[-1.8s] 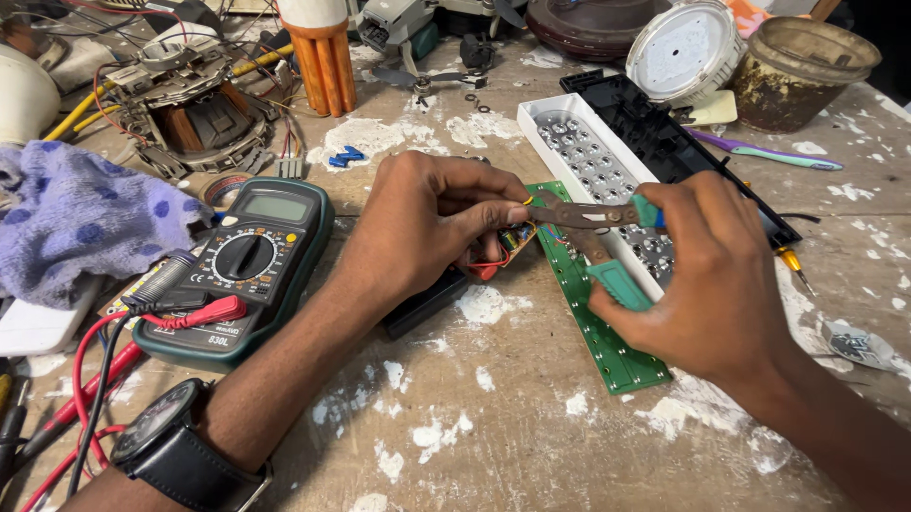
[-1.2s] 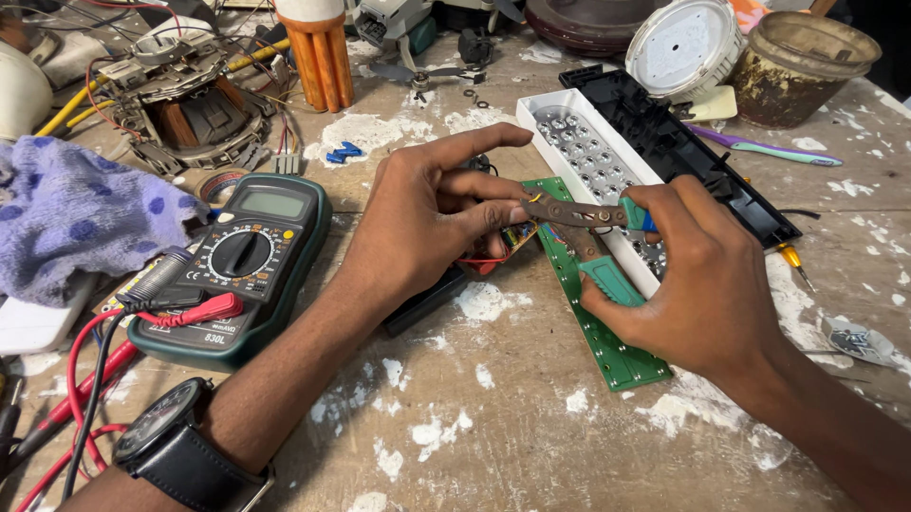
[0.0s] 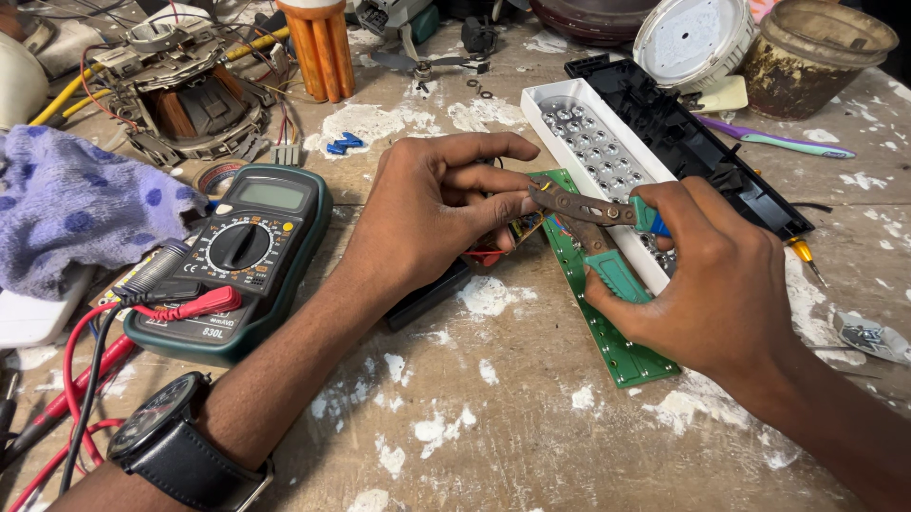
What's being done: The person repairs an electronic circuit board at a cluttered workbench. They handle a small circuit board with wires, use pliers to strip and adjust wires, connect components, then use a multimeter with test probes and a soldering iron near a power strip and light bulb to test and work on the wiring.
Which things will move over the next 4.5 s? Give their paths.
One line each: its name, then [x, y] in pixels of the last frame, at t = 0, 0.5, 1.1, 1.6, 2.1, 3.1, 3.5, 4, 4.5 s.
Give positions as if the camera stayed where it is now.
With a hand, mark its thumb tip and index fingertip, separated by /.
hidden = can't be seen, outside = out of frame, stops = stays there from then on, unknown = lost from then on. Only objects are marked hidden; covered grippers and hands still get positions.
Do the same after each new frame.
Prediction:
wire stripping pliers with green and blue handles: [604, 225] [605, 225] [606, 226] [607, 226] [646, 193] [557, 285] stops
left hand: [514, 203]/[530, 152] [519, 203]/[530, 161] [521, 205]/[531, 167] [524, 204]/[534, 172] [527, 203]/[534, 175] [523, 202]/[533, 168] [522, 200]/[535, 164] [553, 224]/[555, 192] [532, 194]/[542, 179]
right hand: [593, 277]/[638, 204] [594, 277]/[639, 203] [600, 273]/[637, 199] [595, 278]/[638, 202] [620, 248]/[675, 168] [582, 339]/[543, 226] [581, 329]/[535, 224] [589, 338]/[553, 234] [588, 339]/[542, 230]

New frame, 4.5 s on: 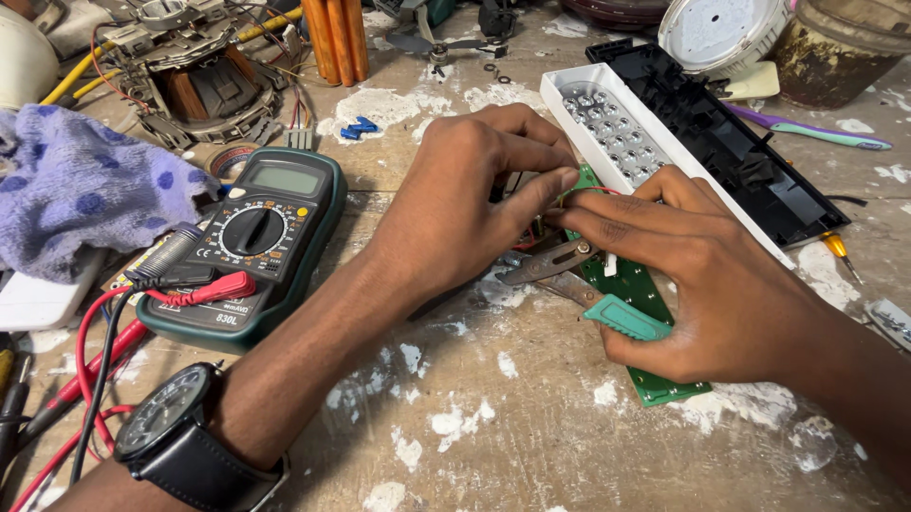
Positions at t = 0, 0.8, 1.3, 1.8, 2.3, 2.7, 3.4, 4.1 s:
wire stripping pliers with green and blue handles: [585, 274] [590, 281] [584, 283] [593, 281] [592, 282] [590, 285] [594, 283] [670, 195]
small brown circuit board with wires: [535, 232] [541, 235] [529, 235] [537, 231] [534, 234] [534, 236] [545, 241] [537, 203]
short piece of yellow wire insulation: hidden [569, 195] [540, 141] [509, 82] hidden hidden hidden hidden
left hand: [562, 179]/[572, 163] [564, 167]/[567, 180] [563, 142]/[574, 146] [492, 76]/[527, 104] [459, 59]/[445, 45] [395, 132]/[410, 111] [576, 226]/[593, 197] [568, 213]/[576, 185]
right hand: [613, 332]/[568, 218] [618, 342]/[562, 223] [613, 342]/[558, 227] [616, 344]/[562, 219] [618, 343]/[566, 220] [623, 344]/[565, 217] [626, 344]/[581, 223] [658, 262]/[679, 156]

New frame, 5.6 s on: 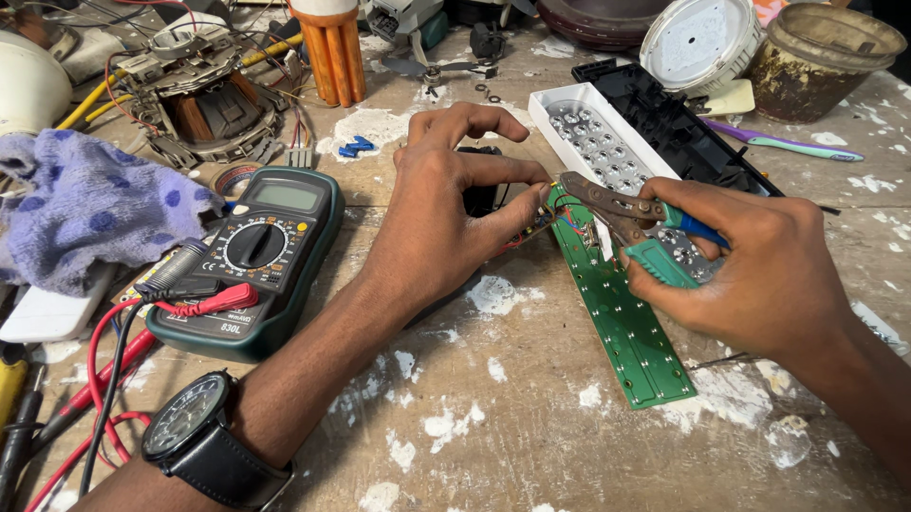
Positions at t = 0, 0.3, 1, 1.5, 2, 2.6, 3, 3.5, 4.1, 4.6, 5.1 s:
wire stripping pliers with green and blue handles: [635, 220] [636, 221] [645, 209] [638, 215] [639, 216] [637, 216] [713, 166] [905, 153] outside [899, 191] [882, 197]
small brown circuit board with wires: [531, 228] [532, 228] [526, 224] [530, 227] [532, 229] [531, 230] [532, 229] [549, 235] [556, 238] stops
left hand: [537, 201]/[537, 180] [534, 200]/[538, 177] [532, 194]/[536, 172] [538, 210]/[542, 189] [542, 210]/[542, 189] [543, 212]/[544, 189] [541, 208]/[546, 185] [552, 223]/[565, 195] [556, 232]/[571, 200] [553, 233]/[570, 206] [551, 236]/[565, 209]
right hand: [635, 272]/[652, 184] [637, 271]/[652, 187] [638, 267]/[658, 173] [641, 265]/[651, 182] [642, 264]/[656, 179] [644, 263]/[649, 182] [676, 214]/[713, 137] [819, 206]/[902, 137] [834, 202]/outside [809, 208]/[872, 216] [801, 210]/[869, 188]

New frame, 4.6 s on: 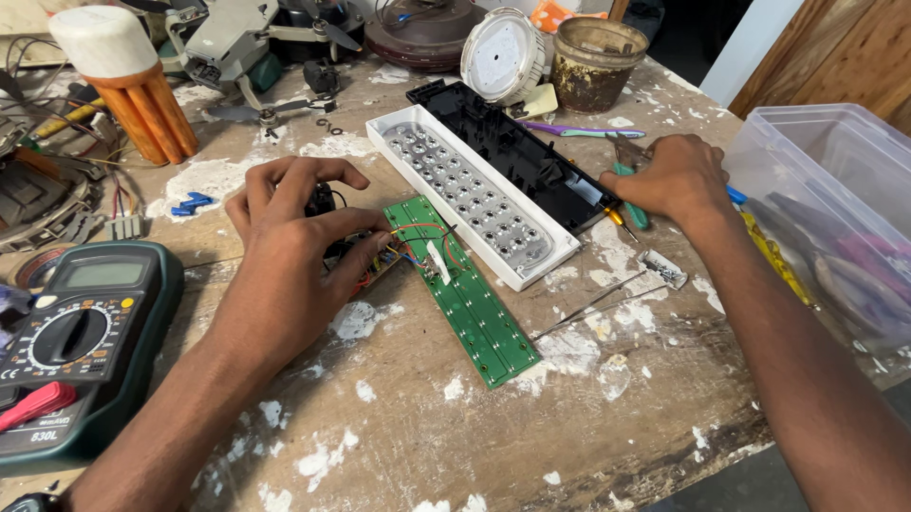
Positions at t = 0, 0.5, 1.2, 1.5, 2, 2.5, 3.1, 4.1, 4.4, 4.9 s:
wire stripping pliers with green and blue handles: [632, 165] [627, 171] [622, 167] [609, 173] stops
small brown circuit board with wires: [380, 262] [379, 261] [379, 262] [376, 263] [358, 246] [356, 243] [361, 248] [374, 244] [371, 243] [365, 241]
left hand: [376, 254]/[384, 227] [375, 257]/[381, 231] [376, 258]/[378, 232] [374, 256]/[377, 230] [363, 233]/[365, 214] [353, 226]/[356, 212] [362, 233]/[360, 215] [369, 241]/[369, 214] [375, 244]/[371, 212] [367, 238]/[363, 207]
right hand: [607, 184]/[652, 181] [602, 187]/[646, 160] [601, 187]/[645, 163] [603, 157]/[641, 132] [431, 212]/[426, 183] [388, 213]/[380, 187] [386, 218]/[381, 196] [393, 232]/[385, 208] [402, 239]/[411, 222] [402, 233]/[401, 198]

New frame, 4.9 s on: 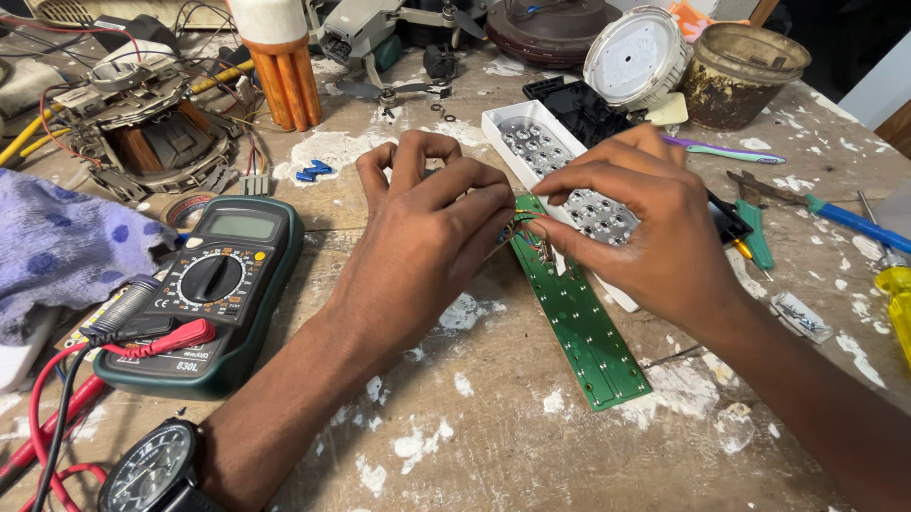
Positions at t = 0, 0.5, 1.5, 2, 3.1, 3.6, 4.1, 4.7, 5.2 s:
left hand: [507, 232]/[509, 200] [515, 243]/[518, 209] [514, 237]/[518, 204] [517, 246]/[521, 208] [505, 229]/[506, 201] [512, 240]/[514, 206] [517, 248]/[520, 213] stops
right hand: [540, 232]/[547, 196] [542, 248]/[543, 216] [551, 235]/[552, 203] [543, 237]/[553, 212] [546, 224]/[555, 201] [545, 226]/[551, 212] [544, 230]/[558, 220] [549, 237]/[538, 212] [552, 238]/[543, 216]

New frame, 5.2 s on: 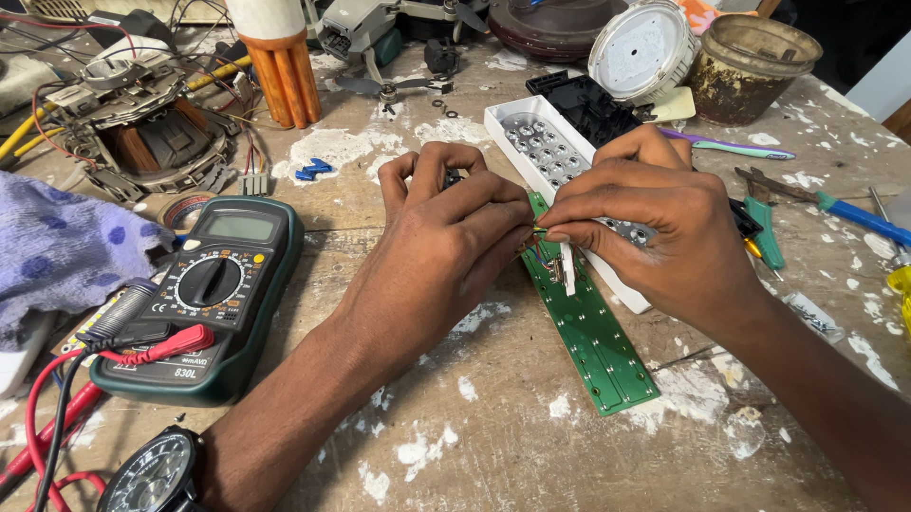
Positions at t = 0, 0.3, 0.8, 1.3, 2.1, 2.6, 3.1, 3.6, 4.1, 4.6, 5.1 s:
small brown circuit board with wires: [528, 240] [527, 242] [529, 238] [528, 243] [530, 243] [520, 244] [514, 252] [518, 253] [519, 252] [527, 241] [530, 242]
right hand: [559, 240]/[550, 217] [555, 241]/[549, 216] [554, 233]/[548, 212] [555, 240]/[550, 216] [552, 247]/[550, 219] [565, 227]/[557, 207] [553, 254]/[547, 227] [552, 259]/[546, 233] [551, 252]/[547, 227] [551, 247]/[546, 220] [545, 252]/[548, 224]

